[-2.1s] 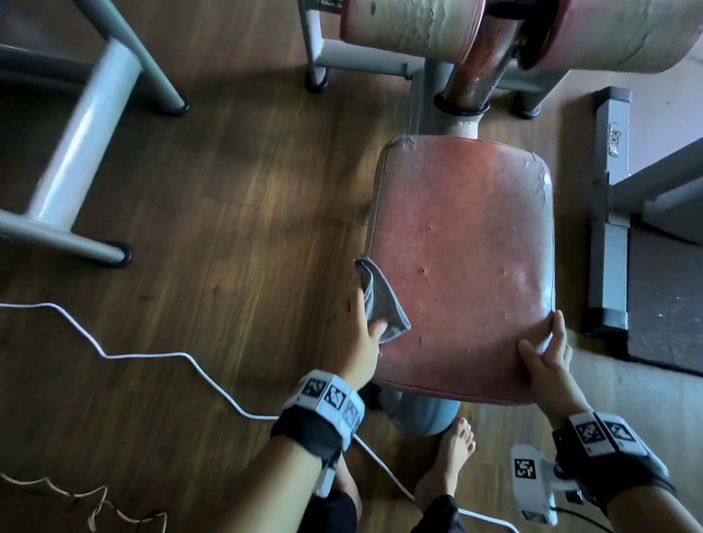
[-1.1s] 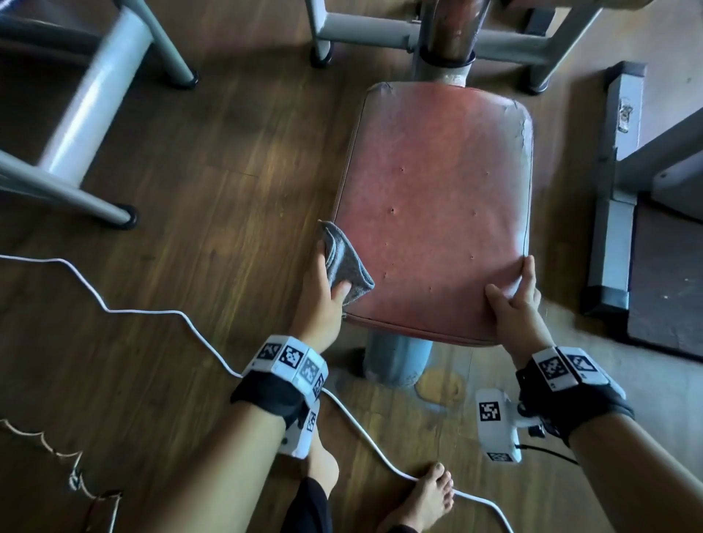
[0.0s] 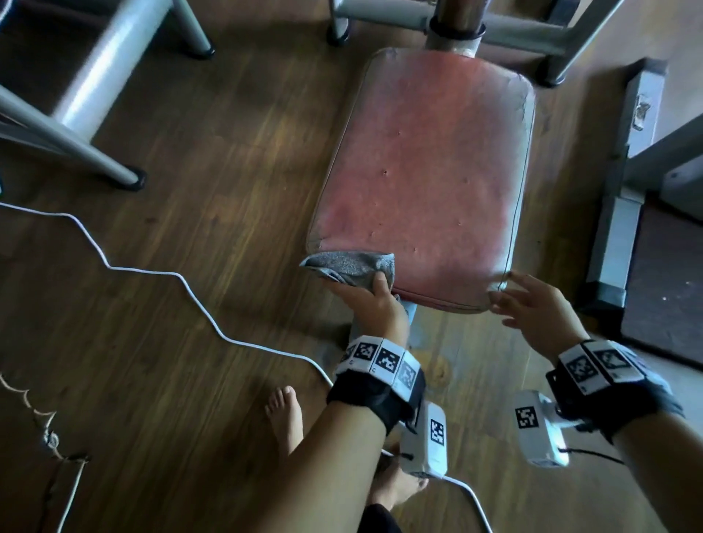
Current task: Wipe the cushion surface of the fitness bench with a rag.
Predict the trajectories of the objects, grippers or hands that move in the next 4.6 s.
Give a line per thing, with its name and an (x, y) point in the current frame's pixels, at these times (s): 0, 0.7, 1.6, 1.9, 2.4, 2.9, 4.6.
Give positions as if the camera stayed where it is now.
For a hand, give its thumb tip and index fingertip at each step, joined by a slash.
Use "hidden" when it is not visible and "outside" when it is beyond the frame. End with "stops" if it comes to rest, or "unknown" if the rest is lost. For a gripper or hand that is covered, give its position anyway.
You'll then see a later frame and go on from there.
grey rag: (351, 268) (361, 268) (421, 236) (441, 253) (453, 300) (439, 302) hidden
left hand: (376, 275)/(323, 278) (389, 279)/(330, 272) (327, 216)/(328, 190) (327, 225)/(328, 191) (323, 229)/(325, 192) (325, 231)/(326, 195) unknown
right hand: (490, 292)/(494, 275) (492, 296)/(491, 279) (391, 250)/(403, 216) (407, 267)/(436, 235) (435, 291)/(470, 311) (434, 289)/(438, 310) unknown

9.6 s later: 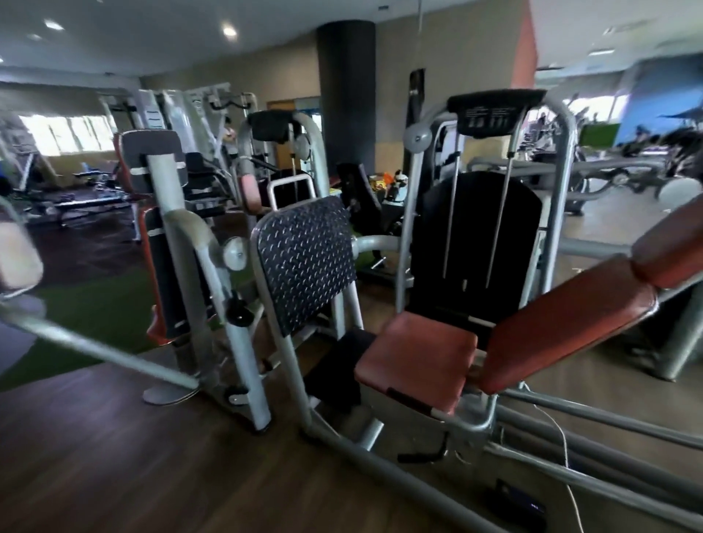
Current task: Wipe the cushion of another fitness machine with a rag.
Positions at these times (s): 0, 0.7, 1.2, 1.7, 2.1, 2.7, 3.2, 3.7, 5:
grey rag: hidden hidden hidden hidden (419, 364) (410, 382) (445, 369) (453, 393) (459, 372)

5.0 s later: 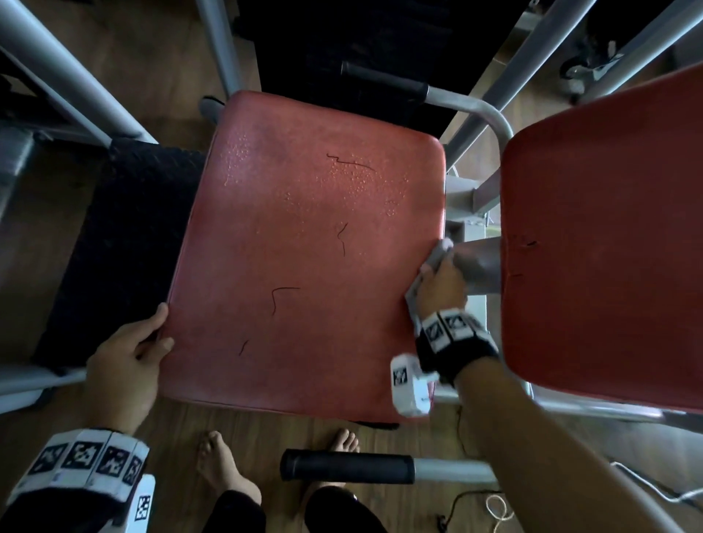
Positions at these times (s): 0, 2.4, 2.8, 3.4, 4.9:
grey rag: (426, 280) (406, 146) (400, 145) (396, 223) (270, 366)
right hand: (430, 264)/(447, 252) (401, 133)/(399, 114) (384, 126)/(388, 113) (384, 244)/(379, 212) (273, 379)/(244, 353)

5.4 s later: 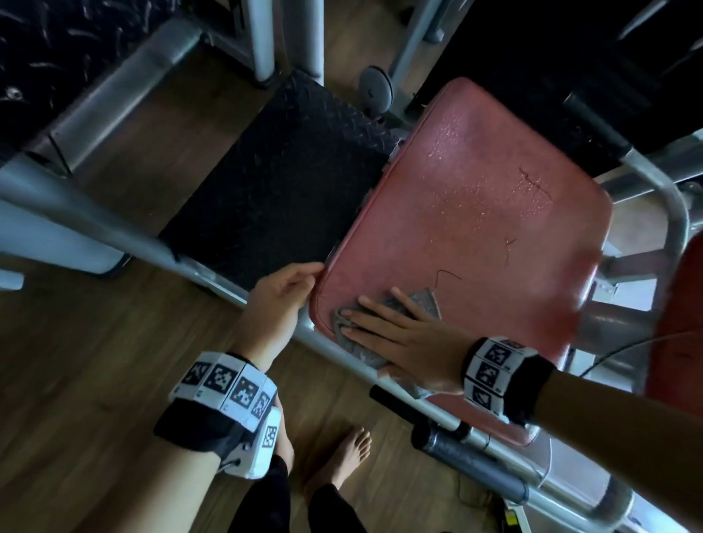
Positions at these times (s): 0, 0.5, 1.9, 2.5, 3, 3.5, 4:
grey rag: (384, 333) (388, 260) (450, 349) (450, 324) (458, 327) (466, 312) (438, 171)
left hand: (308, 278)/(322, 263) (320, 281)/(327, 263) (362, 264)/(356, 220) (362, 266)/(357, 221) (362, 265)/(357, 220) (362, 262)/(356, 217) (364, 264)/(359, 215)
right hand: (376, 373)/(351, 323) (364, 281)/(364, 233) (439, 346)/(433, 301) (441, 311)/(449, 266) (449, 312)/(456, 268) (440, 369)/(425, 320) (427, 220)/(401, 189)

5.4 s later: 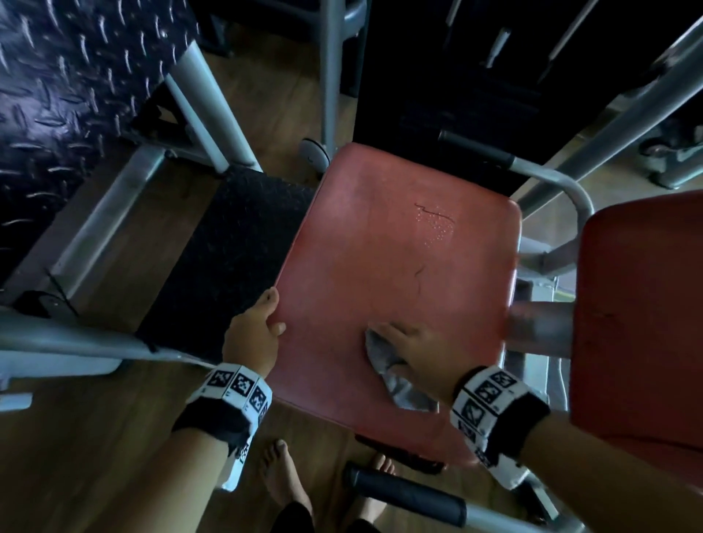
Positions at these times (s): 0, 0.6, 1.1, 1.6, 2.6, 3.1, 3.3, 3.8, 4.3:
grey rag: (393, 371) (417, 368) (420, 343) (398, 343) (368, 259) (340, 207) (357, 296) (393, 333) (427, 340)
left hand: (270, 325)/(273, 287) (273, 324)/(271, 288) (275, 324)/(272, 288) (279, 325)/(272, 288) (280, 325)/(272, 287) (280, 325)/(274, 287) (280, 326)/(274, 290) (281, 324)/(274, 290) (324, 318)/(283, 278)
right hand: (388, 363)/(369, 315) (422, 372)/(421, 335) (444, 326)/(436, 320) (388, 390)/(382, 335) (357, 288)/(344, 260) (322, 229)/(321, 202) (353, 336)/(336, 297) (400, 363)/(364, 329) (408, 341)/(421, 299)

